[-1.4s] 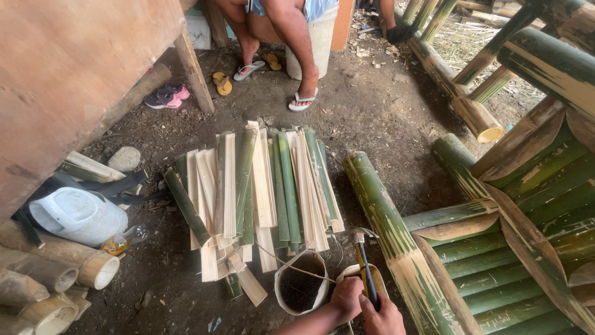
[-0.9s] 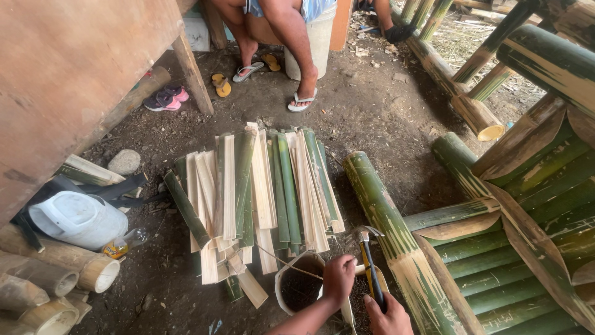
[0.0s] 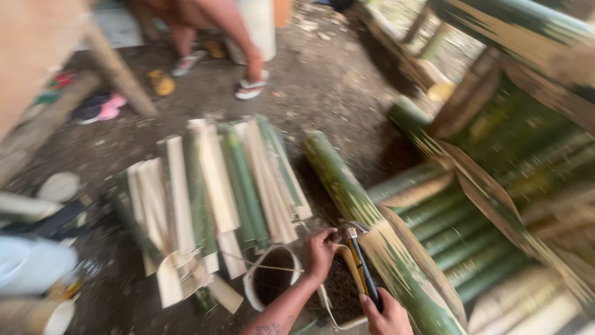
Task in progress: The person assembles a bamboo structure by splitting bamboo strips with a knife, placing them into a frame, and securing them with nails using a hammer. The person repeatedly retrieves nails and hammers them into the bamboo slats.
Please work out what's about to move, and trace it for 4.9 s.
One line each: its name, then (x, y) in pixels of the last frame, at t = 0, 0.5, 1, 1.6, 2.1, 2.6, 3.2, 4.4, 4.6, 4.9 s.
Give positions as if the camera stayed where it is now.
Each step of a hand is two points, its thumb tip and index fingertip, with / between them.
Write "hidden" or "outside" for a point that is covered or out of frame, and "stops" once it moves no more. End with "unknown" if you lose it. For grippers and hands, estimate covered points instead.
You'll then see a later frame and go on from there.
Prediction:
claw hammer with yellow and black handle: (360, 262) outside outside outside outside outside outside hidden hidden hidden
small metal nail: (331, 240) (463, 317) outside hidden hidden hidden hidden hidden hidden hidden
left hand: (332, 235)/(335, 231) (468, 321)/(474, 316) outside outside outside outside (476, 331)/outside (283, 222)/(265, 215) (289, 223)/(276, 222) (246, 229)/(238, 223)
right hand: (362, 295)/(367, 301) outside outside outside outside outside outside (291, 288)/(291, 277) (298, 286)/(297, 279) (281, 282)/(280, 274)

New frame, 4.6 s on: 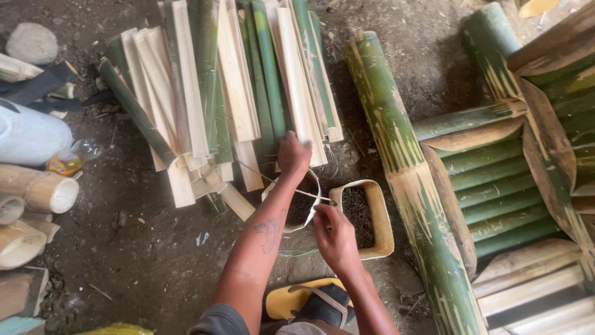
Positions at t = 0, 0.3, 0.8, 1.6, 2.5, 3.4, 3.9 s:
long pale bamboo strip: (239, 74) (236, 77) (204, 78) outside (514, 324) (508, 321) (528, 260)
left hand: (311, 143)/(295, 138) (264, 142)/(255, 134) (239, 147)/(235, 154) (488, 310)/(478, 306) (513, 310)/(520, 299) (457, 318)/(487, 332) (484, 308)/(507, 291)
right hand: (318, 217)/(317, 209) (300, 209)/(300, 201) (290, 197)/(292, 177) outside outside outside outside

